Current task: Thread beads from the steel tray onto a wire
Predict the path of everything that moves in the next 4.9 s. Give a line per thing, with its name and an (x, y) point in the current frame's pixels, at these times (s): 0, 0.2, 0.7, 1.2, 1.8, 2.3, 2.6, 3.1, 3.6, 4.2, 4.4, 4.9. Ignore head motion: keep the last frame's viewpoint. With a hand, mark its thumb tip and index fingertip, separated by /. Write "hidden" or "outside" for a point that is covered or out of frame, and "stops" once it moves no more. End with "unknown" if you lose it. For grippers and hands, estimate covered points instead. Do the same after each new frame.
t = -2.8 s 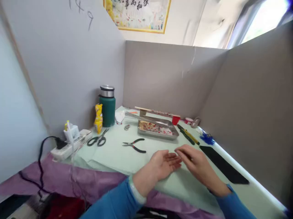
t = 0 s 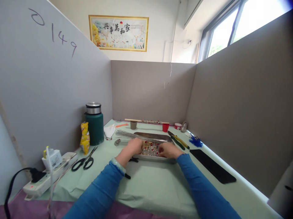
left hand: (141, 150)/(141, 149) (142, 152)/(143, 151) (141, 141)/(143, 141) (138, 137)/(140, 137) (139, 137)/(140, 138) (138, 136)/(139, 137) (139, 137)/(140, 139) (141, 140)/(142, 142) (142, 141)/(142, 143) (142, 141)/(142, 144) (140, 137)/(141, 139) (137, 134)/(139, 136)
right hand: (160, 156)/(160, 152) (160, 156)/(160, 154) (147, 154)/(143, 151) (142, 148)/(139, 147) (157, 156)/(155, 156) (153, 150)/(145, 151) (166, 147)/(160, 149) (170, 151)/(166, 151) (168, 149)/(165, 150) (165, 152)/(162, 153) (158, 149)/(154, 151) (141, 149)/(138, 150)

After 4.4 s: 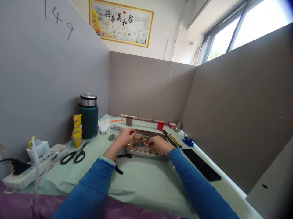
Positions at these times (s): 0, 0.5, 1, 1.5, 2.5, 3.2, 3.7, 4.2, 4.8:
left hand: (135, 134)/(136, 136) (133, 131)/(134, 132) (133, 132)/(134, 134) (141, 139)/(137, 145) (136, 145)/(133, 146) (136, 149)/(132, 152) (139, 144)/(140, 147) (131, 132)/(133, 132) (129, 131)/(131, 132)
right hand: (152, 147)/(149, 148) (135, 146)/(132, 146) (133, 147)/(129, 148) (144, 148)/(143, 151) (160, 148)/(161, 150) (158, 158)/(157, 160) (148, 149)/(142, 151) (139, 147)/(135, 149) (143, 148)/(142, 150)

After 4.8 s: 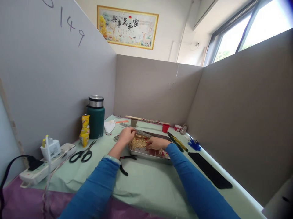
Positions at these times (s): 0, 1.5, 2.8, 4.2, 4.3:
left hand: (134, 132)/(136, 133) (141, 141)/(139, 144) stops
right hand: (148, 150)/(147, 152) (151, 147)/(148, 148) (157, 150)/(157, 152) (157, 146)/(158, 149) (157, 147)/(157, 149)

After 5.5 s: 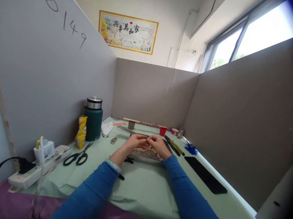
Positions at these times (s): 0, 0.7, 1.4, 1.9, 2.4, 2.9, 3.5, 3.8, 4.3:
left hand: (149, 141)/(151, 139) (147, 139)/(145, 138) (148, 140)/(145, 139) (147, 140)/(145, 140) (147, 141)/(146, 141) (146, 139)/(145, 141) stops
right hand: (148, 140)/(148, 142) (154, 151)/(153, 153) (154, 149)/(154, 152) (151, 155)/(152, 154) (147, 142)/(147, 144) (152, 145)/(151, 148) (159, 146)/(155, 146) (163, 156)/(161, 155) (162, 155)/(161, 153)

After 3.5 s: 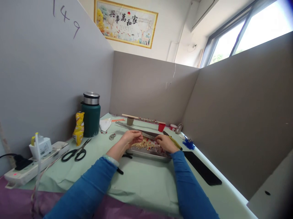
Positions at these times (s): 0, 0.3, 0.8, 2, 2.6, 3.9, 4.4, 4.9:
right hand: (158, 141)/(154, 142) (161, 150)/(160, 150) (161, 150)/(160, 148) (159, 149)/(159, 146) (151, 141)/(152, 144) (157, 152)/(157, 149) (157, 147)/(158, 149) (154, 150)/(155, 149)

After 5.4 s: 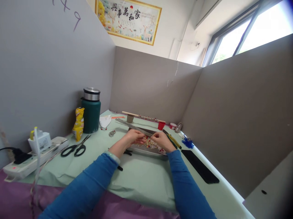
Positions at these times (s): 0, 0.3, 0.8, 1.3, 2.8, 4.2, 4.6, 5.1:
right hand: (153, 139)/(153, 142) (157, 146)/(156, 146) (154, 146)/(155, 147) (156, 142)/(154, 142) (159, 146)/(155, 145) (154, 146)/(156, 146) (154, 145)/(154, 145) (154, 142)/(154, 145)

